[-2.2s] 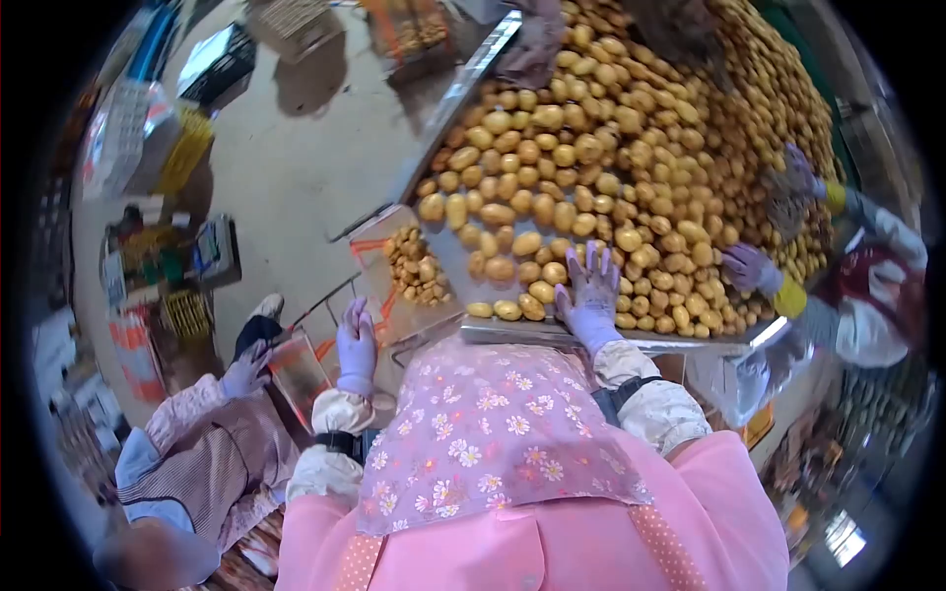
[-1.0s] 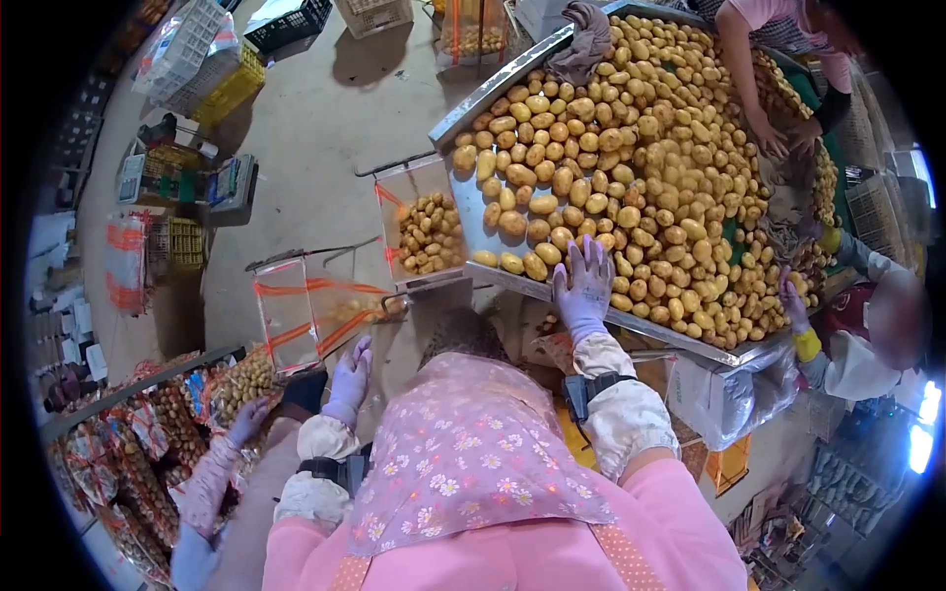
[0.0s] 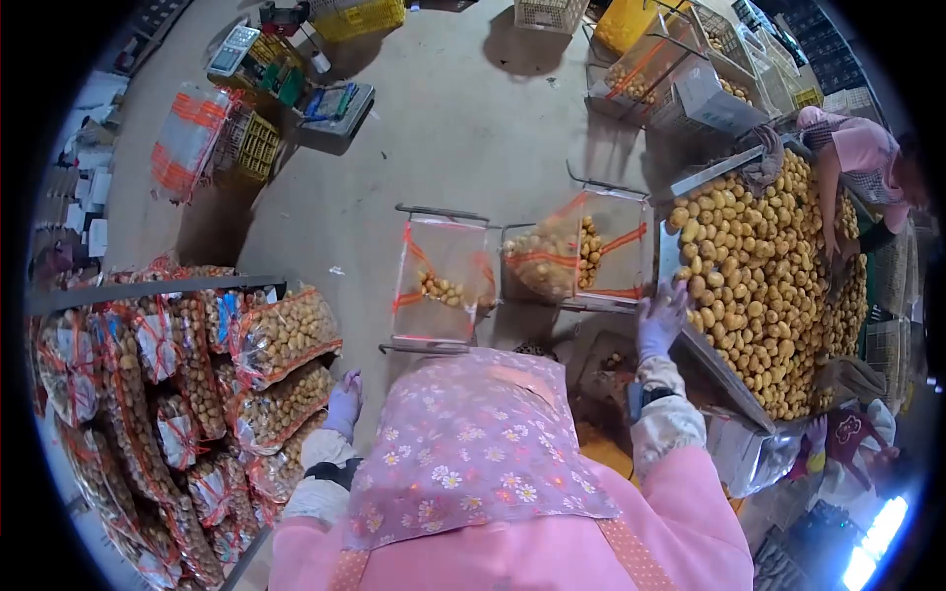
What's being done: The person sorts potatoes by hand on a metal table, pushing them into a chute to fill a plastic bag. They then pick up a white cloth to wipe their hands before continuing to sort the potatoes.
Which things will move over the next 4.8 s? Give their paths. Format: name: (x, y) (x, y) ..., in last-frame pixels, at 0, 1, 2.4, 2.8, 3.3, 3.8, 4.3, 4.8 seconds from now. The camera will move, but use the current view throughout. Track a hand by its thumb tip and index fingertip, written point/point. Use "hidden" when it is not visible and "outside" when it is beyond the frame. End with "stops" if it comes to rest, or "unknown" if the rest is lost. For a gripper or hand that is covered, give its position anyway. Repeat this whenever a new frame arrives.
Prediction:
left hand: (354, 376)/(355, 370) (251, 303)/(260, 302) (412, 19)/(418, 26) (505, 28)/(508, 36) (602, 19)/(603, 25) (703, 70)/(704, 76) (766, 114)/(764, 125) (766, 158)/(762, 168)
right hand: (646, 301)/(664, 280) (443, 297)/(443, 288) (462, 171)/(473, 184) (431, 163)/(429, 174) (742, 182)/(748, 193) (742, 201)/(741, 207) (737, 205)/(737, 212) (759, 185)/(763, 187)

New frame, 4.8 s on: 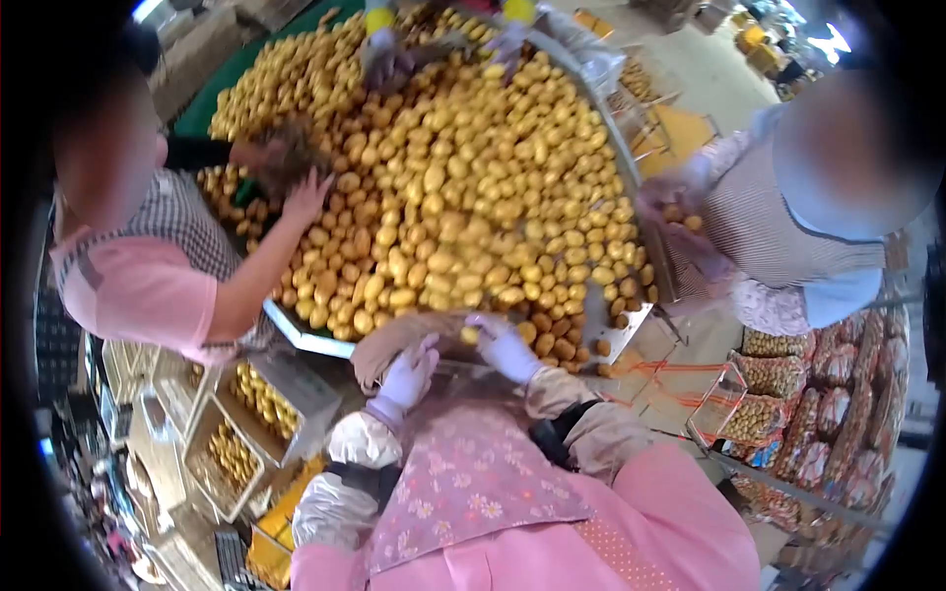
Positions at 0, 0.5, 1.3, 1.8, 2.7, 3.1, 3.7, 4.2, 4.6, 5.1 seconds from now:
mauve cloth rag: (402, 340) (402, 340) (402, 340) (402, 340) (241, 355) (316, 317) (304, 307) (305, 318) stops
small yellow potato: (470, 335) (420, 392) (352, 469) hidden hidden hidden hidden hidden hidden hidden
left hand: (432, 356)/(434, 342) (385, 370)/(399, 367) (324, 457)/(344, 457) (313, 418)/(296, 399) (259, 395)/(222, 374) (352, 355)/(332, 324) (318, 350)/(308, 312) (426, 324)/(438, 301) (443, 329)/(447, 316) (437, 308)/(438, 295)
right hand: (479, 332)/(469, 325) (474, 335)/(477, 304) (471, 334)/(463, 319) (500, 370)/(491, 347) (565, 338)/(567, 327) (569, 356)/(572, 341) (491, 342)/(480, 324) (510, 290)/(510, 282) (482, 242)/(480, 221) (520, 266)/(541, 245)

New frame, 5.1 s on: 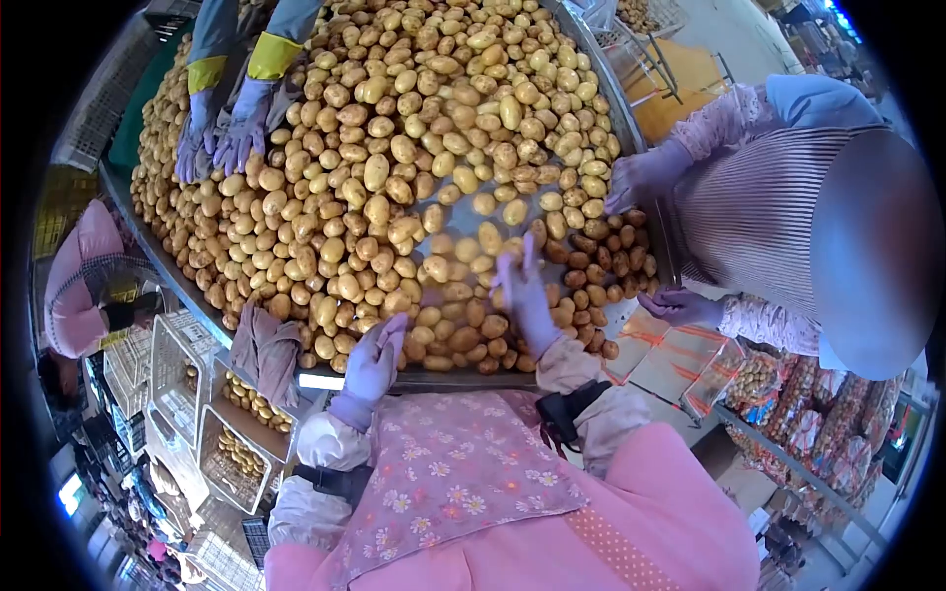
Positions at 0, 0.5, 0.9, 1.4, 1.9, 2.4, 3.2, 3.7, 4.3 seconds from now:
oval yellow potato: hidden (379, 356) (374, 354) (388, 359) (378, 395) (336, 476) hidden hidden hidden
left hand: (396, 339)/(397, 318) (370, 329)/(395, 333) (348, 329)/(371, 329) (351, 349)/(379, 324) (377, 395)/(390, 373) (327, 478)/(328, 465) (286, 549)/(283, 548) (354, 382)/(343, 356) (391, 365)/(395, 347)
right hand: (491, 271)/(516, 237) (478, 260)/(478, 236) (505, 243)/(494, 226) (510, 308)/(510, 301) (390, 394)/(381, 379) (401, 379)/(389, 366) (466, 371)/(455, 362) (509, 358)/(498, 344) (449, 332)/(429, 306)

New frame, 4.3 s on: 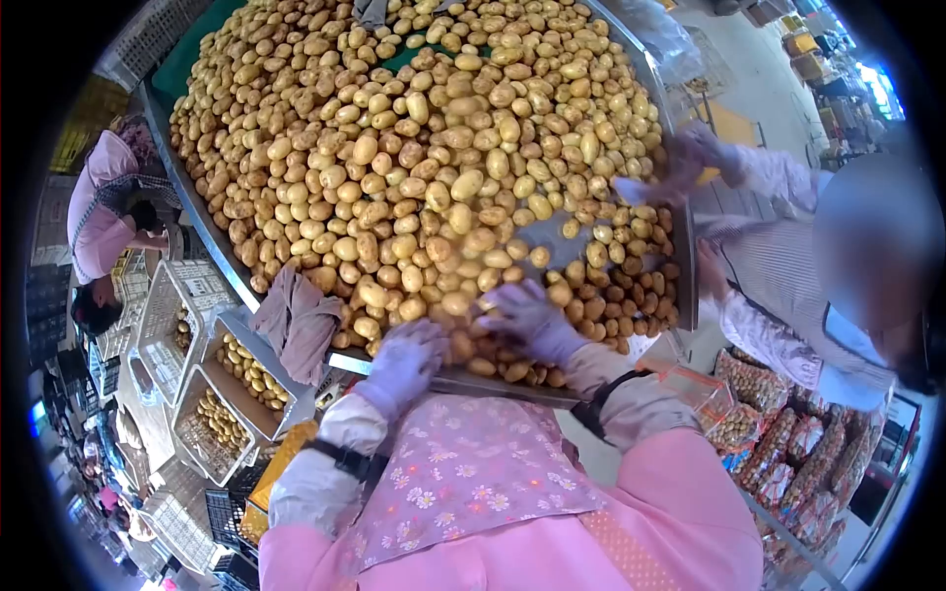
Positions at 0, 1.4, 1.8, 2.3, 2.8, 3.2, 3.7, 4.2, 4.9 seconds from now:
left hand: (438, 359)/(444, 343) (418, 368)/(422, 330) (412, 406)/(414, 377) (527, 382)/(524, 362) (538, 410)/(533, 402) (582, 436)/(572, 435) (475, 329)/(473, 331) (587, 369)/(586, 357) (522, 364)/(525, 353)
right hand: (498, 337)/(485, 309) (586, 384)/(588, 363) (585, 389)/(584, 368) (603, 395)/(547, 382) (547, 465)/(557, 418) (582, 498)/(598, 455) (611, 488)/(596, 465) (692, 463)/(684, 453) (667, 459)/(663, 448)

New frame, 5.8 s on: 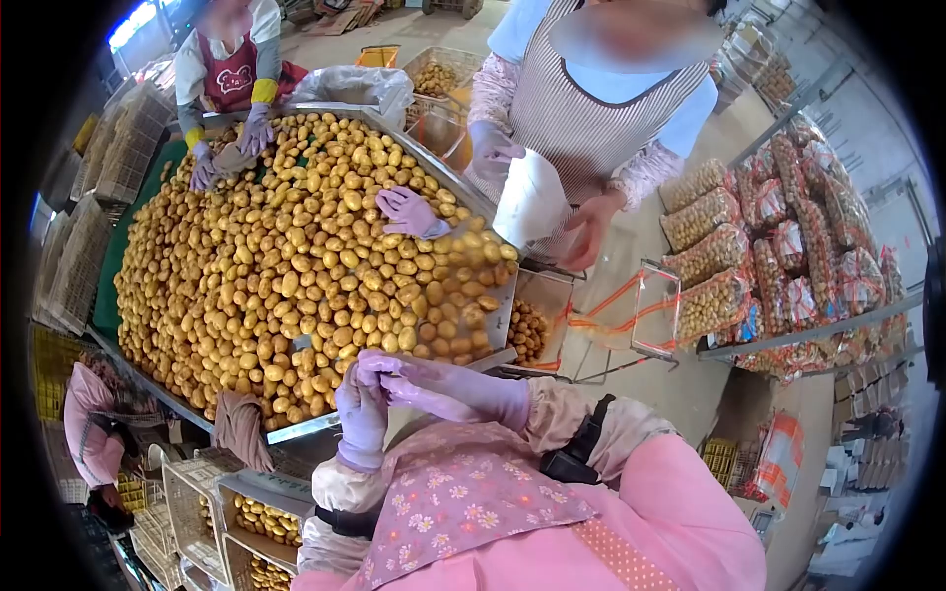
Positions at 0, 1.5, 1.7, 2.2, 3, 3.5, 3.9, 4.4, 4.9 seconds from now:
purple rubber glove: (436, 389) (400, 408) (392, 408) (393, 420) (424, 432) (406, 440) (415, 449) (428, 432) (370, 362)
left hand: (354, 362)/(380, 359) (333, 390)/(341, 385) (338, 392)/(348, 382) (321, 390)/(333, 386) (254, 388)/(265, 385) (367, 426)/(388, 435) (380, 439)/(398, 444) (386, 417)/(390, 418) (304, 333)/(327, 331)
right hand: (394, 388)/(365, 361) (380, 396)/(342, 386) (366, 396)/(331, 392) (370, 421)/(333, 398) (407, 405)/(393, 434) (375, 428)/(378, 440) (385, 445)/(385, 458) (407, 417)/(391, 417) (320, 353)/(315, 342)

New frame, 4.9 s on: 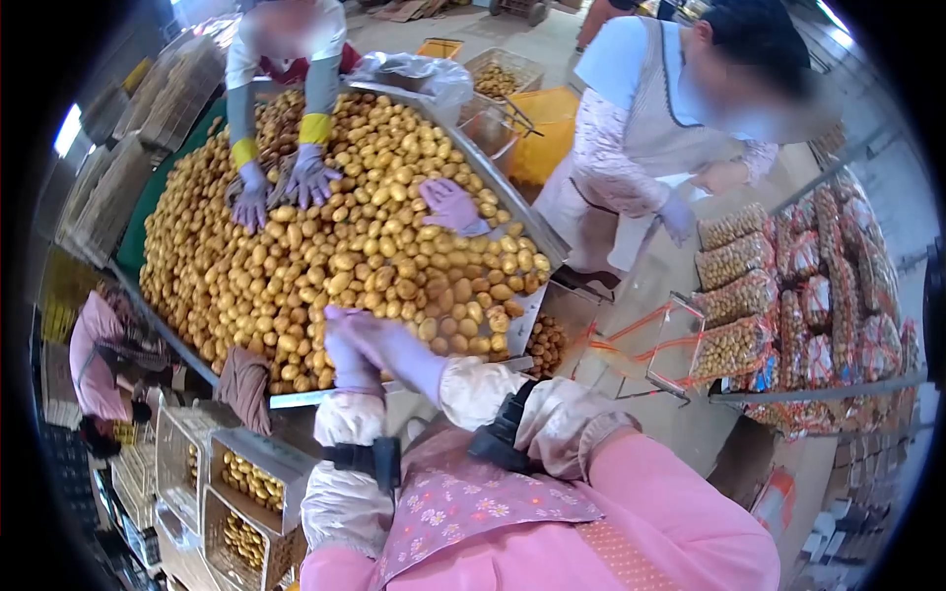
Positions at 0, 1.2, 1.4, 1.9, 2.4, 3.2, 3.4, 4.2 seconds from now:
white wiping cloth: (633, 239) (633, 239) (633, 239) (609, 233) (576, 453) (546, 525) (560, 518) hidden
purple rubber glove: (387, 346) (353, 320) (322, 362) (344, 401) (351, 413) (377, 409) (385, 410) (545, 444)
left hand: (327, 306)/(350, 308) (310, 299)/(332, 298) (280, 337)/(298, 339) (298, 389)/(315, 394) (310, 390)/(326, 394) (347, 370)/(359, 372) (355, 373)/(367, 375) (526, 408)/(526, 408)
right hand: (340, 327)/(337, 315) (420, 344)/(395, 331) (566, 297)/(564, 290) (579, 267)/(580, 261) (582, 459)/(564, 440) (524, 515)/(518, 504) (535, 513)/(523, 498) (613, 485)/(591, 486)

